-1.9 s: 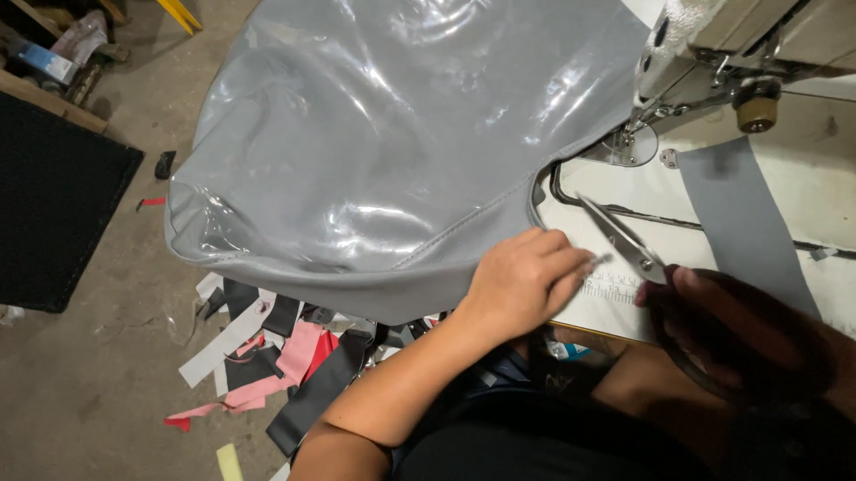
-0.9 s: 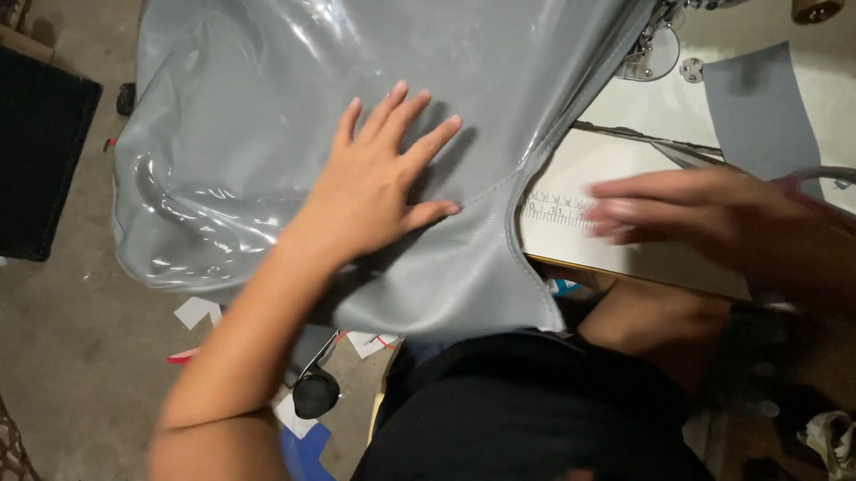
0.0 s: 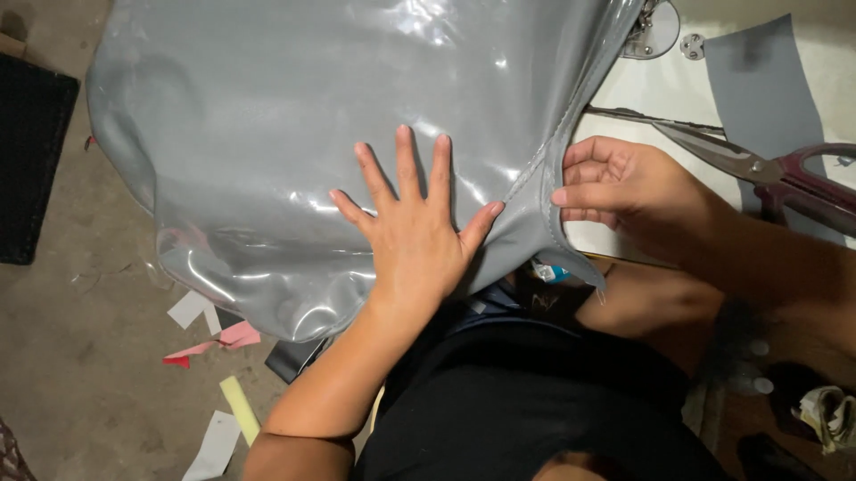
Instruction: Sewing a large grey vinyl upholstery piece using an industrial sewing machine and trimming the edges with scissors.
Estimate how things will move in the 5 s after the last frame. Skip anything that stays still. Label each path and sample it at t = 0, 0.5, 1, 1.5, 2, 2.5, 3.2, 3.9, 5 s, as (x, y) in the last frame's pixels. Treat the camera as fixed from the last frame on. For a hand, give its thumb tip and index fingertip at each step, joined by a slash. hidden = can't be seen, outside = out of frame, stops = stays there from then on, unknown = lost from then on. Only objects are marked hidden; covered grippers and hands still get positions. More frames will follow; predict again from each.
large grey vinyl upholstery piece: (334, 127) (340, 134) (348, 132) (354, 104) (348, 97) (349, 70) (332, 61) (327, 102) (353, 114)
left hand: (500, 206)/(442, 135) (554, 235)/(525, 209) (515, 231)/(550, 216) (583, 160)/(563, 124) (565, 111)/(553, 104) (605, 154)/(567, 129) (531, 126)/(549, 128) (524, 209)/(514, 147) (560, 211)/(576, 161)
right hand: (559, 200)/(561, 169) (581, 220)/(569, 186) (550, 201)/(548, 208) (557, 189)/(562, 207) (582, 217)/(566, 227) (679, 205)/(702, 187) (577, 249)/(556, 192) (470, 271)/(472, 235) (601, 231)/(620, 205)

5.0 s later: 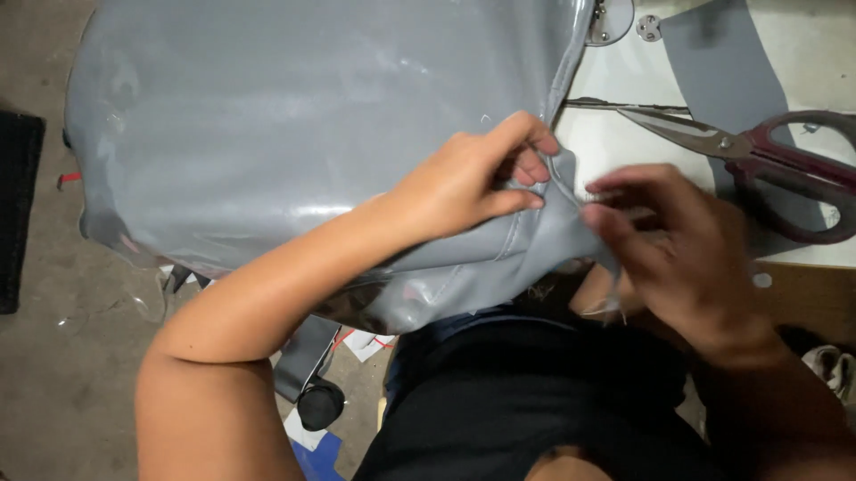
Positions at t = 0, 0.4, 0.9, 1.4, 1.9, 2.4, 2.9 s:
large grey vinyl upholstery piece: (314, 127) (316, 81) (315, 72) (299, 66) (337, 78) (366, 118) (381, 139)
left hand: (538, 204)/(547, 152) (582, 163)/(573, 141) (559, 166)/(574, 115) (552, 113)/(570, 77) (563, 140)/(610, 105) (662, 251)/(612, 271) (639, 240)/(618, 257)
right hand: (580, 221)/(597, 191) (614, 215)/(619, 210) (602, 167)/(589, 153) (733, 143)/(720, 175) (689, 189)/(686, 176) (658, 253)/(642, 240) (693, 251)/(665, 256)

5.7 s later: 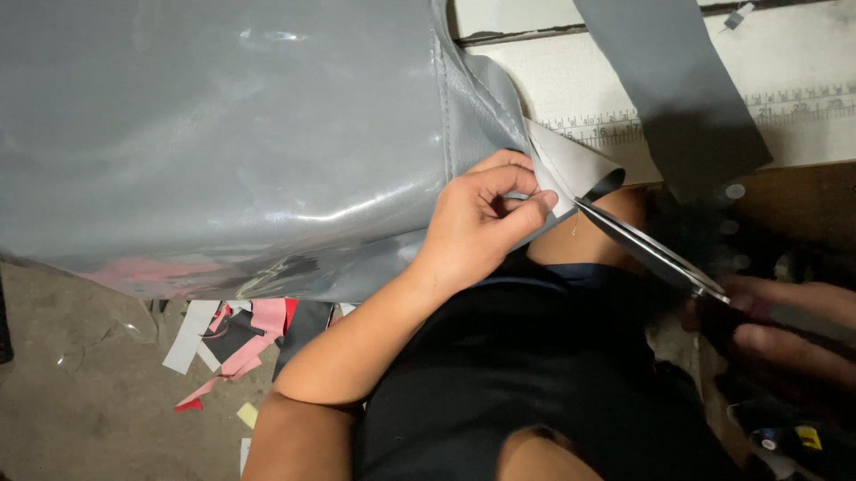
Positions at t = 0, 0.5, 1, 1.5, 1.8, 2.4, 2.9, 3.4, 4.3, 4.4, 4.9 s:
large grey vinyl upholstery piece: (234, 134) (227, 136) (223, 127) (222, 125) (227, 123) stops
maroon-handled scissors: (722, 299) (718, 303) (677, 298) (665, 299) (662, 294) (673, 298) (659, 290) (655, 298) (658, 288) (661, 290) (664, 291)
left hand: (550, 200)/(543, 209) (551, 204)/(546, 213) (550, 204)/(546, 214) (547, 205)/(541, 218) (547, 209)/(541, 220) (547, 212)/(537, 222) (546, 209)/(533, 221) (530, 186)/(523, 202) (535, 193)/(520, 210) stops
right hand: (730, 323)/(690, 317) (720, 322)/(680, 326) (678, 319)/(646, 325) (676, 318)/(626, 321) (672, 313)/(627, 319) (699, 310)/(633, 327) (668, 306)/(621, 316) (667, 324)/(624, 323) (663, 317)/(635, 315) (667, 316)/(637, 320) (682, 308)/(627, 323)

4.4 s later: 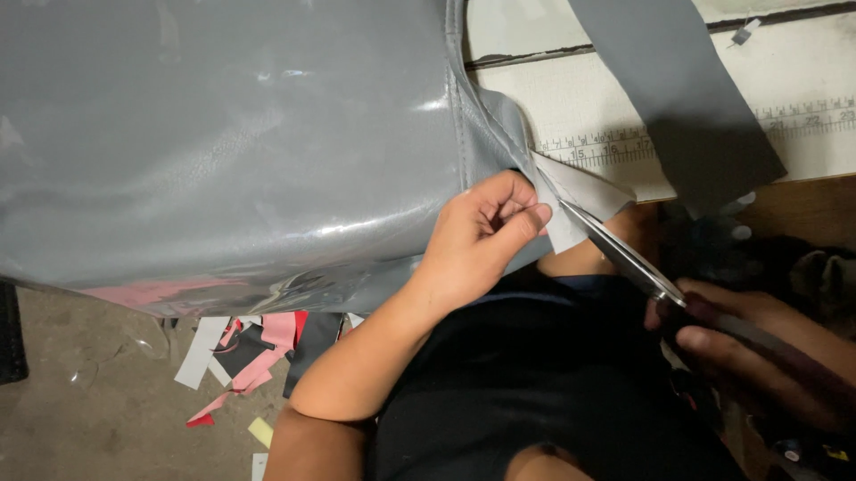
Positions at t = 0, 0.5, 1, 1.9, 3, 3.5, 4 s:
maroon-handled scissors: (678, 305) (682, 306) (687, 304) (646, 309) (647, 308) (657, 304) (637, 304)
left hand: (545, 212)/(531, 227) (544, 212)/(530, 229) (542, 213)/(534, 230) (545, 215)/(530, 231) (525, 188)/(509, 213) (538, 194)/(514, 220) (536, 204)/(513, 225)
right hand: (685, 330)/(654, 334) (701, 322)/(644, 337) (708, 318)/(652, 336) (676, 299)/(606, 338) (670, 320)/(611, 332) (674, 322)/(626, 336) (660, 307)/(596, 324)

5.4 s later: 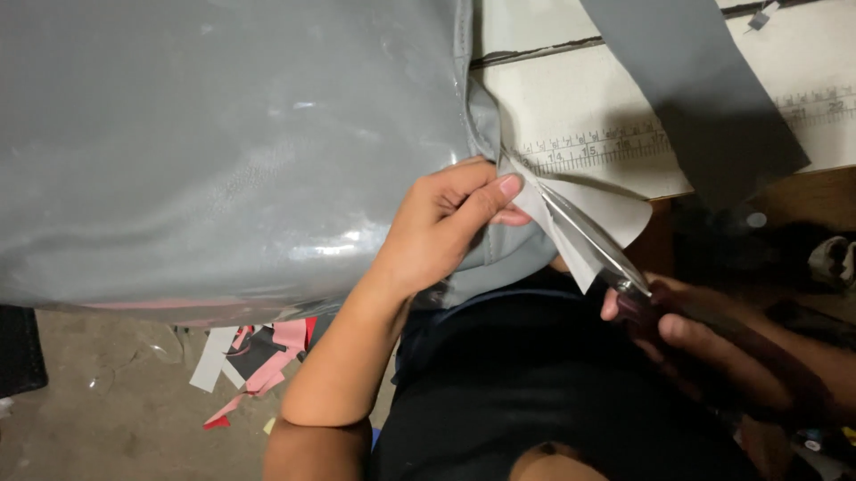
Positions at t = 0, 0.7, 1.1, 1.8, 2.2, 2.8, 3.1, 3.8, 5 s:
large grey vinyl upholstery piece: (251, 158) (247, 161) (243, 162) (244, 163) (238, 163) (241, 159) (243, 155) (237, 161) (226, 168)
maroon-handled scissors: (642, 294) (640, 295) (636, 294) (616, 298) (641, 300) (652, 295) (645, 289) (592, 282) (592, 276)
left hand: (514, 181)/(476, 223) (511, 190)/(505, 225) (505, 192)/(506, 227) (511, 200)/(518, 230) (508, 201)/(513, 233) (513, 202)/(516, 234) (513, 203)/(516, 236) (501, 169)/(467, 195) (475, 179)/(461, 209)
right hand: (661, 317)/(608, 323) (658, 322)/(613, 317) (656, 307)/(603, 320) (649, 298)/(582, 319) (693, 300)/(610, 332) (696, 287)/(618, 325) (685, 278)/(609, 323) (585, 311)/(566, 286) (601, 318)/(579, 291)

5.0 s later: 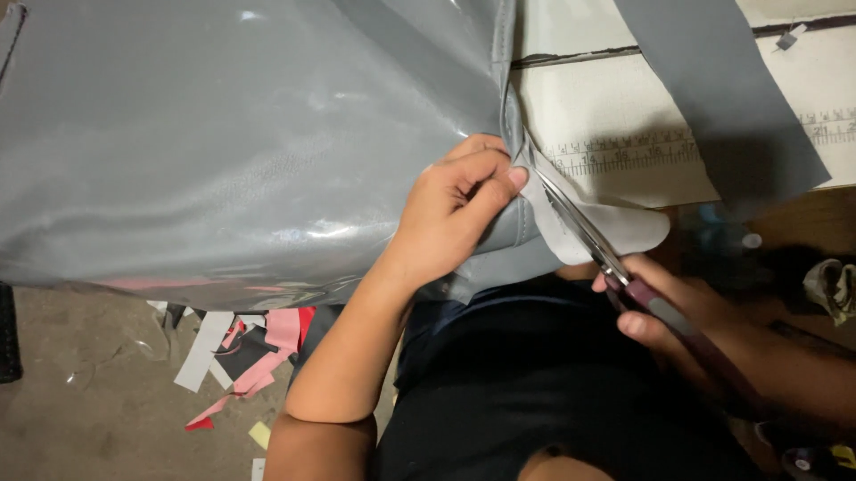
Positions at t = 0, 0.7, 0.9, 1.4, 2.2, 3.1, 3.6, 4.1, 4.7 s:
large grey vinyl upholstery piece: (274, 147) (273, 150) (275, 147) (274, 148) (278, 134) (259, 93) (264, 82) (271, 93) (286, 96)
maroon-handled scissors: (623, 278) (658, 288) (643, 282) (620, 273) (798, 84) (742, 5) stops
left hand: (519, 174)/(501, 204) (519, 174)/(516, 199) (519, 173)/(506, 203) (518, 175)/(496, 206) (491, 79)/(524, 56) (553, 116)/(507, 103) (511, 133)/(560, 101) (581, 53)/(568, 66) (579, 1)/(555, 5)
right hand: (624, 321)/(600, 295) (673, 306)/(623, 313) (669, 305)/(617, 304) (637, 299)/(584, 288) (808, 73)/(829, 68) (621, 125)/(631, 129) (597, 126)/(580, 132) (609, 92)/(614, 60) (583, 66)/(639, 65)

